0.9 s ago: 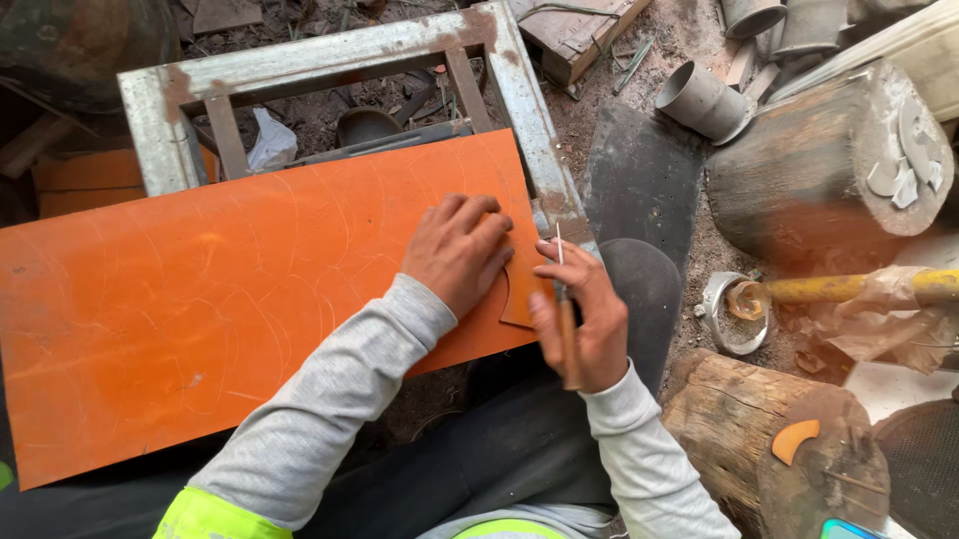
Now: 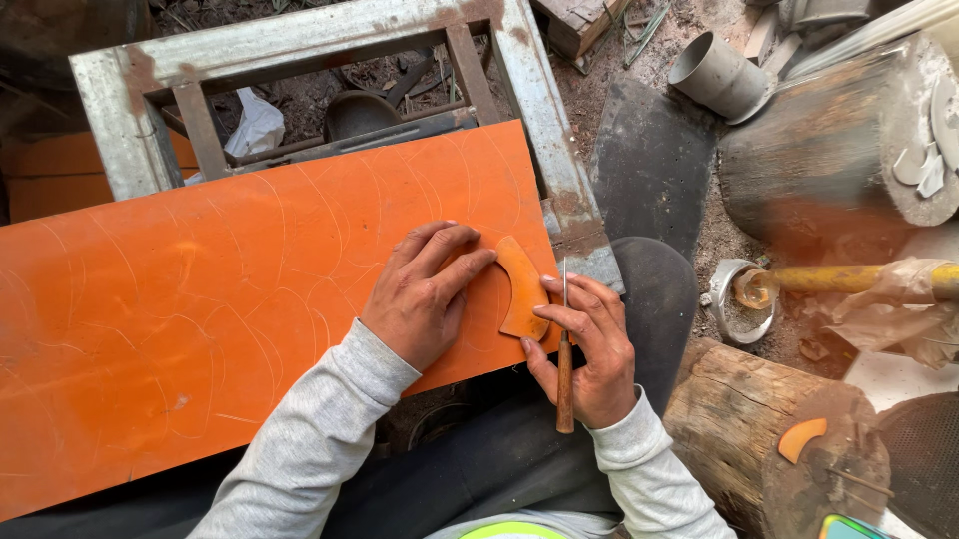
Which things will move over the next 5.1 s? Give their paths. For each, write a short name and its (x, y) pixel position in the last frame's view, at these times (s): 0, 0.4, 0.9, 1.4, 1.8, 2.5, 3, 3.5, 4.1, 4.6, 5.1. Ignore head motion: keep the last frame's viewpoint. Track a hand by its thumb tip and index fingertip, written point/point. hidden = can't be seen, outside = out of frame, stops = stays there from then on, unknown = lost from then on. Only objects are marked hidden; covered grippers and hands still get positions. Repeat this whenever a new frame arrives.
wooden-handled metal scriber: (565, 359) (561, 358) (562, 360) (561, 360) (562, 358) (562, 359) (563, 359) (596, 307) (605, 261) (595, 313) (630, 425)
left hand: (460, 287)/(486, 250) (461, 288)/(487, 246) (459, 288)/(483, 251) (459, 288)/(484, 250) (460, 288)/(483, 251) (460, 282)/(474, 233) (512, 344)/(517, 279) (511, 342)/(517, 279) (514, 344)/(510, 277) (513, 349)/(510, 280) (510, 336)/(518, 288)
right hand: (526, 339)/(541, 308) (524, 340)/(538, 308) (523, 341)/(537, 309) (523, 339)/(537, 307) (523, 341)/(539, 308) (524, 340)/(540, 307) (525, 340)/(539, 308) (589, 318)/(576, 273) (564, 245)/(552, 244) (562, 283)/(551, 278) (591, 392)/(575, 380)

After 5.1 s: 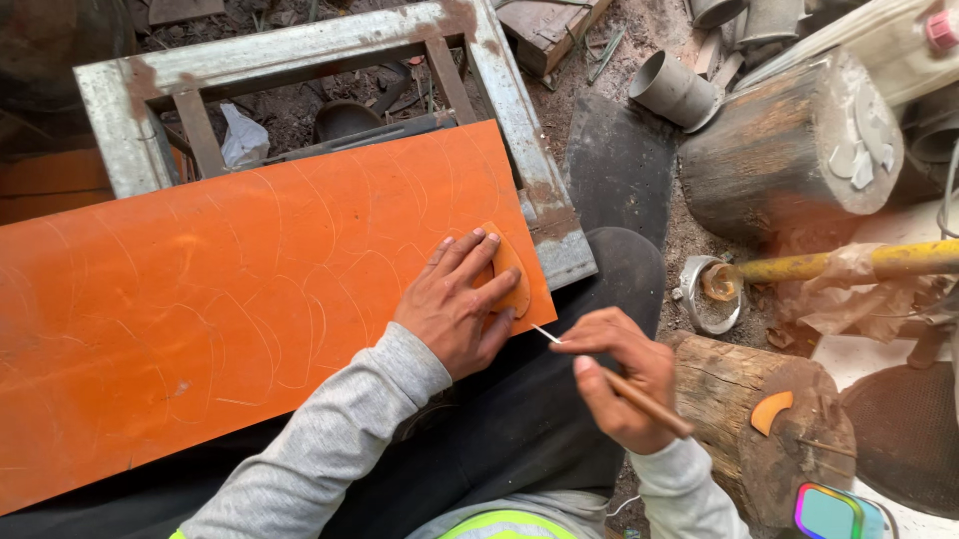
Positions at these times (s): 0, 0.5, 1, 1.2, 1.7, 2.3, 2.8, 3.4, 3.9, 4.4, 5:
wooden-handled metal scriber: (620, 385) (581, 376) (628, 236) (532, 186) (500, 162) (613, 228) (537, 249) (526, 266) (633, 271) (629, 280) (616, 293)
curved orange template piece: (511, 269) (514, 270) (489, 241) (489, 240) (491, 238) (507, 274) (493, 269) (489, 275) (512, 271) (385, 275) (342, 386)
left hand: (505, 317)/(510, 271) (497, 306)/(512, 273) (520, 300)/(514, 281) (524, 301)/(518, 283) (525, 303)/(518, 283) (506, 307)/(490, 230) (503, 310)/(474, 226) (508, 304)/(461, 222) (523, 359)/(543, 300) (378, 319)/(372, 278) (318, 402)/(328, 350)
right hand: (583, 358)/(567, 348) (547, 352)/(540, 338) (576, 229)/(568, 217) (482, 196)/(503, 213) (465, 174)/(498, 200) (558, 242)/(553, 240) (502, 270)/(507, 280) (497, 266)/(494, 253) (602, 246)/(588, 239) (601, 250)/(589, 245) (597, 258)/(578, 259)

